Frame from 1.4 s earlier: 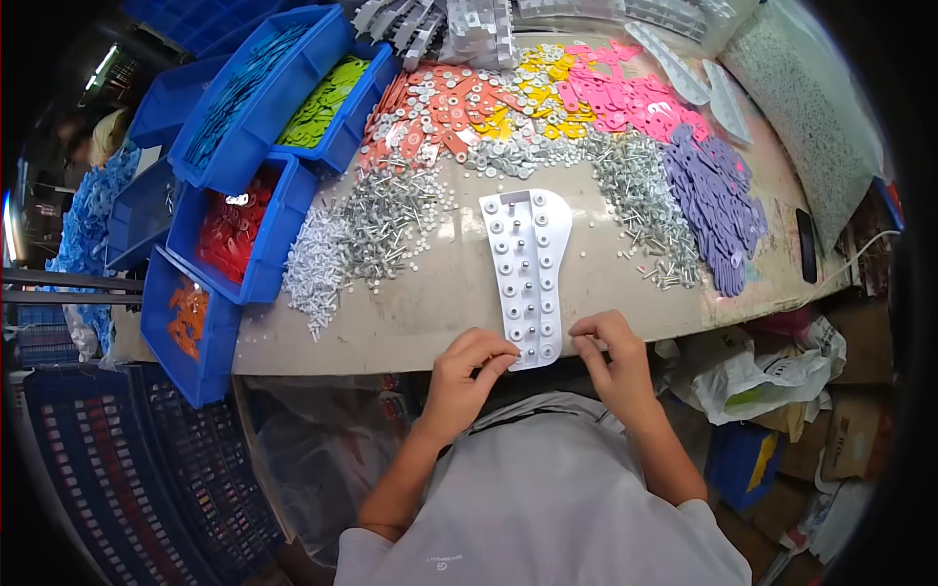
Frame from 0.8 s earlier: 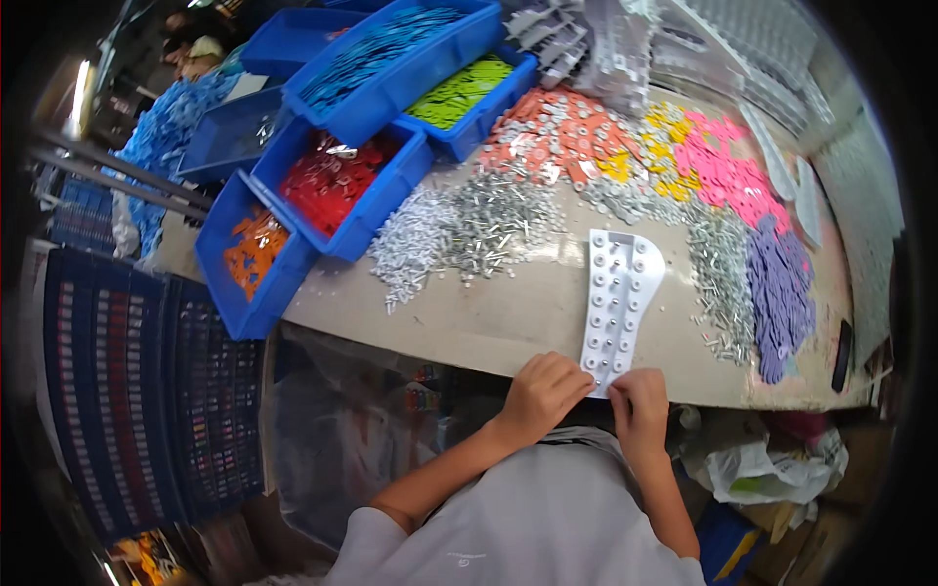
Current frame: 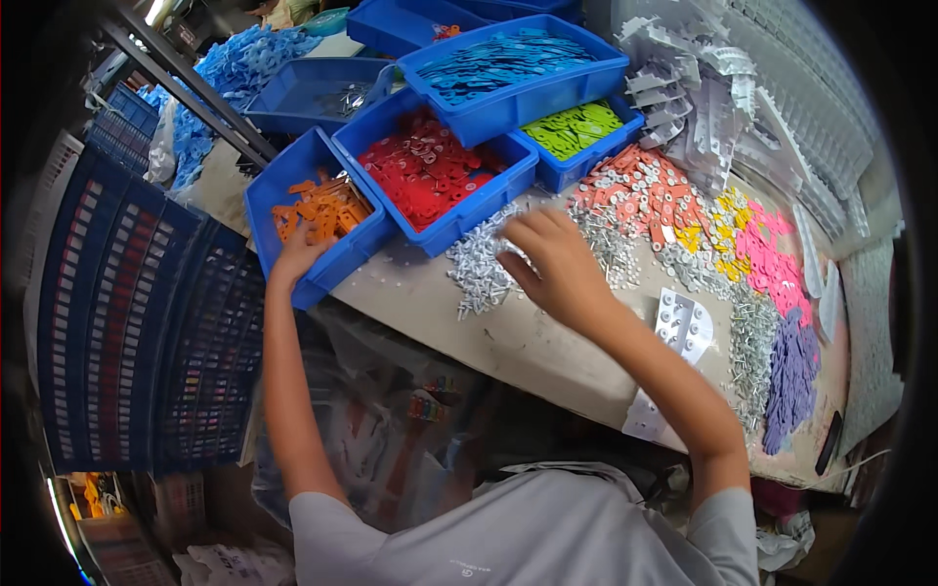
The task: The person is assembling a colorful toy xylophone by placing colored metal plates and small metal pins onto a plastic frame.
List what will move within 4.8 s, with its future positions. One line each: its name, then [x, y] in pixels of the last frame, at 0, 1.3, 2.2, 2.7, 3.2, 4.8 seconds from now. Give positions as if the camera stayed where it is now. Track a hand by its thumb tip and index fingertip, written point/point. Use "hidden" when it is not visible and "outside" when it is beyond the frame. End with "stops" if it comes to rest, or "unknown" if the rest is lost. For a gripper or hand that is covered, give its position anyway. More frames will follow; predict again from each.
orange metal plate: hidden [298, 209] [646, 335] [619, 313] [670, 290] [674, 305]
red metal plate: hidden [521, 209] [709, 356] [685, 320] [676, 320] [678, 321]
left hand: [321, 235]/[311, 223] [294, 225]/[306, 221] [627, 337]/[633, 336] [602, 310]/[605, 309] [657, 281]/[651, 279] [472, 102]/[465, 91]
right hand: [506, 256]/[505, 238] [538, 218]/[531, 218] [704, 370]/[701, 355] [683, 325]/[687, 325] [671, 322]/[690, 303] [587, 132]/[593, 123]

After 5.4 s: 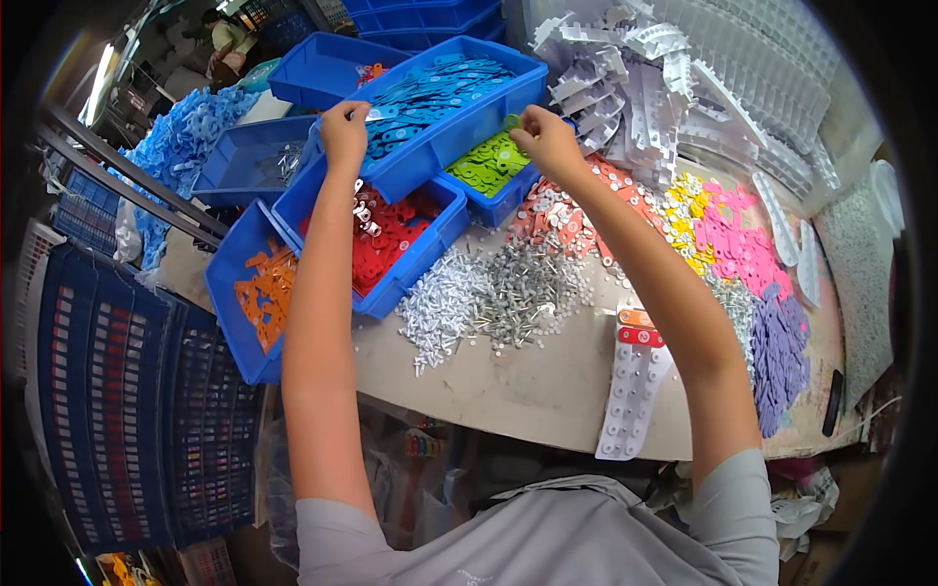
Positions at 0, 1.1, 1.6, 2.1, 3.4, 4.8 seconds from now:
blue metal plate: [372, 114] [587, 356] [635, 355] [634, 355] [646, 352] [646, 352]
green metal plate: [516, 129] [638, 375] [644, 374] stops
salmon metal plate: hidden hidden hidden hidden [611, 345] [636, 392]
left hand: [368, 105]/[366, 109] [584, 363]/[587, 353] [629, 352]/[625, 342] [629, 356]/[623, 348] [598, 348]/[594, 346] [612, 387]/[610, 386]
right hand: [518, 139]/[522, 127] [632, 376]/[639, 370] [626, 372]/[660, 344] [628, 372]/[658, 351] [647, 254]/[642, 248] [691, 409]/[692, 406]

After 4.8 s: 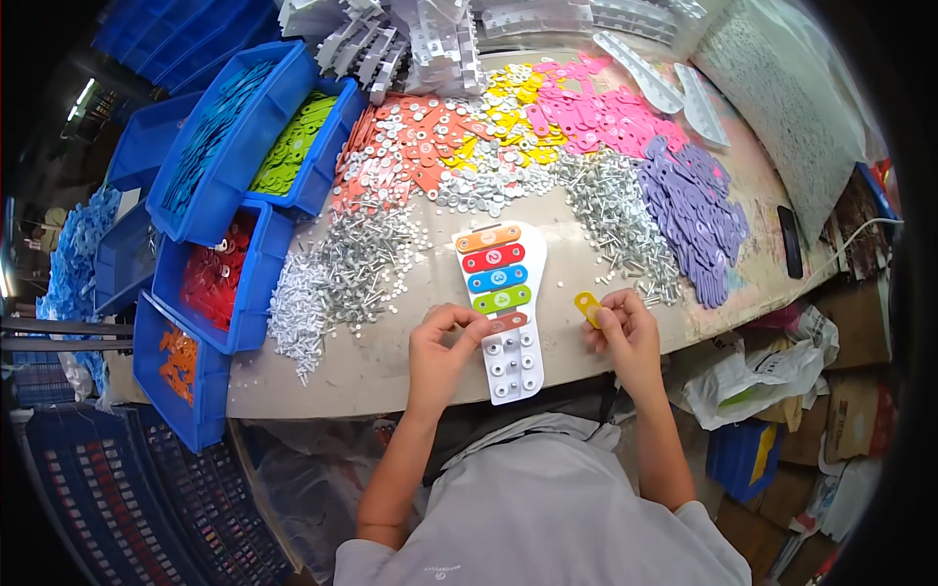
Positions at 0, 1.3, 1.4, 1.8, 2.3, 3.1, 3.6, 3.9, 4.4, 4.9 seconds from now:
yellow metal plate: [589, 308] [504, 345] [507, 343] [508, 335] stops
purple metal plate: hidden hidden hidden hidden hidden hidden hidden [741, 252] [754, 259] [541, 370]
left hand: [485, 324]/[484, 323] [492, 346]/[460, 317] [493, 346]/[461, 315] [500, 363]/[459, 321] [522, 397]/[483, 339] [498, 353]/[466, 314] [470, 358]/[446, 328] [458, 348]/[451, 328] [464, 347]/[457, 329] [478, 365]/[468, 345]
right hand: [597, 310]/[598, 306] [522, 343]/[524, 331] [523, 339]/[531, 329] [545, 308]/[558, 304] [596, 139]/[591, 129] [518, 354]/[530, 345] [635, 297]/[641, 292] [734, 253]/[740, 253] [759, 258]/[758, 257] [561, 366]/[555, 354]

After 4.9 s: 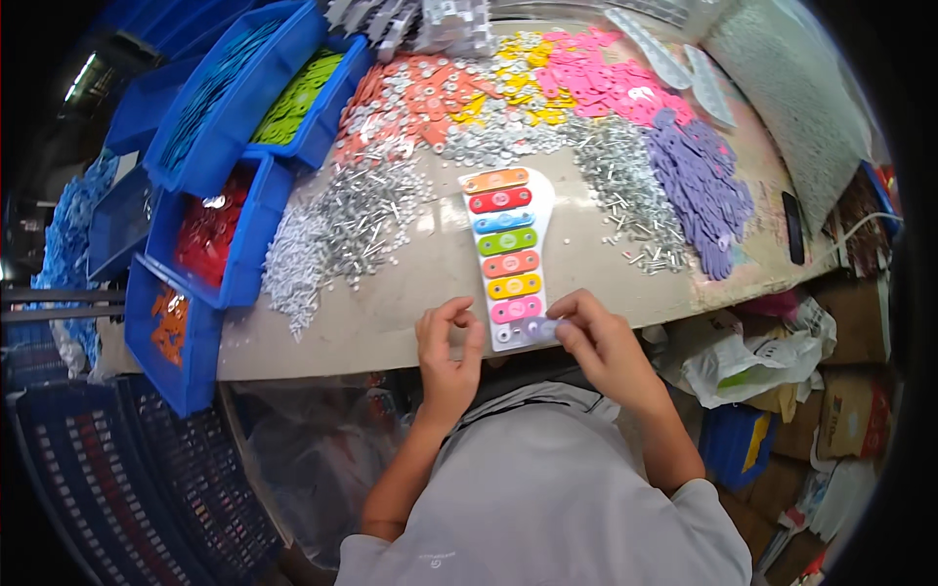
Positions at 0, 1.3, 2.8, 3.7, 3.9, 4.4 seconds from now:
purple metal plate: [544, 328] [516, 336] stops
left hand: [477, 324]/[467, 303] [315, 310]/[308, 310] [421, 282]/[419, 276] [461, 177]/[464, 185] [459, 176]/[461, 185] [475, 179]/[466, 196]
right hand: [564, 325]/[557, 313] [559, 301]/[567, 311] [620, 161]/[624, 158] [512, 180]/[522, 180] [509, 180]/[524, 175] [508, 182]/[533, 191]

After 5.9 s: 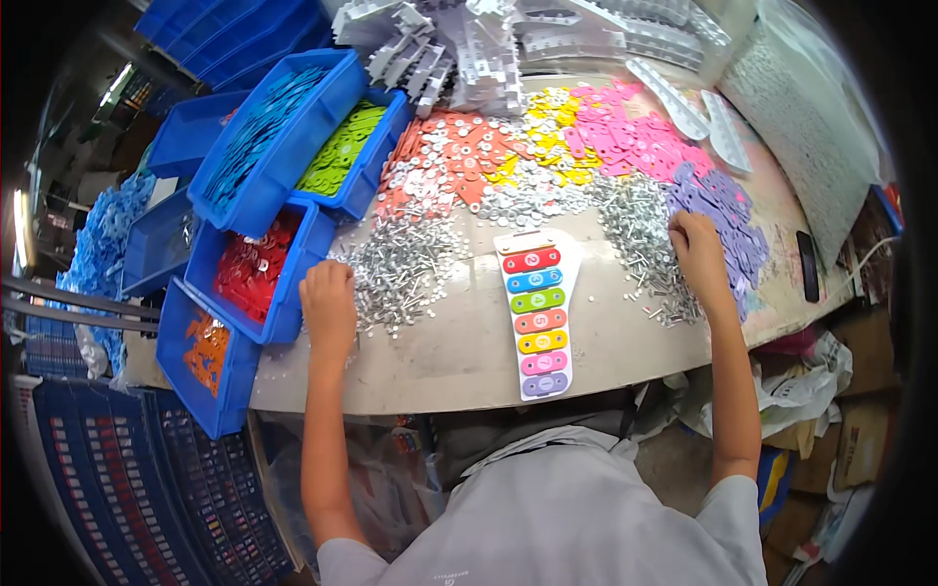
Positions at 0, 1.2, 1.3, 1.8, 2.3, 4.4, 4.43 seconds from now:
left hand: [355, 281]/[352, 273] [504, 257]/[505, 257] [507, 256]/[502, 251] [529, 252]/[505, 257] [528, 257]/[508, 251] [514, 277]/[508, 269] [516, 277]/[507, 266]
right hand: [674, 232]/[679, 229] [559, 251]/[564, 263] [557, 252]/[564, 263] [551, 251]/[567, 238] [559, 251]/[574, 241] [557, 275]/[570, 269] [555, 275]/[570, 268]

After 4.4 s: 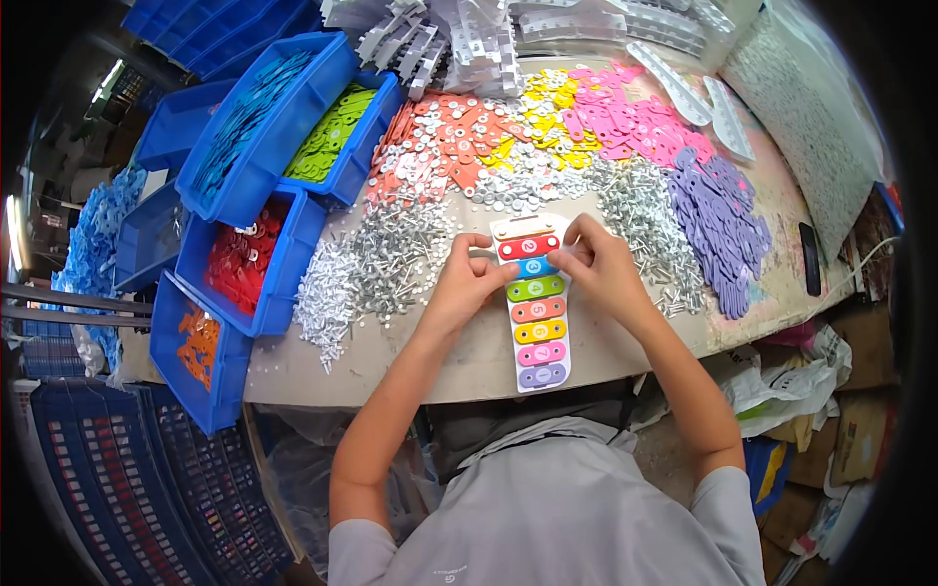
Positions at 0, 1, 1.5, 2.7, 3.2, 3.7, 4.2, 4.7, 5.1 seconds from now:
left hand: [514, 264]/[505, 253] [527, 272]/[515, 241] [341, 305]/[335, 300] [510, 290]/[514, 287] [515, 281]/[505, 263] [538, 286]/[534, 266] [487, 281]/[479, 267] [350, 293]/[348, 288] [338, 283]/[333, 285]
right hand: [555, 262]/[570, 255] [557, 258]/[570, 232] [635, 239]/[637, 236] [564, 276]/[565, 286] [563, 276]/[569, 286] [560, 275]/[558, 279] [581, 272]/[578, 282] [618, 268]/[618, 269] [677, 237]/[678, 231]

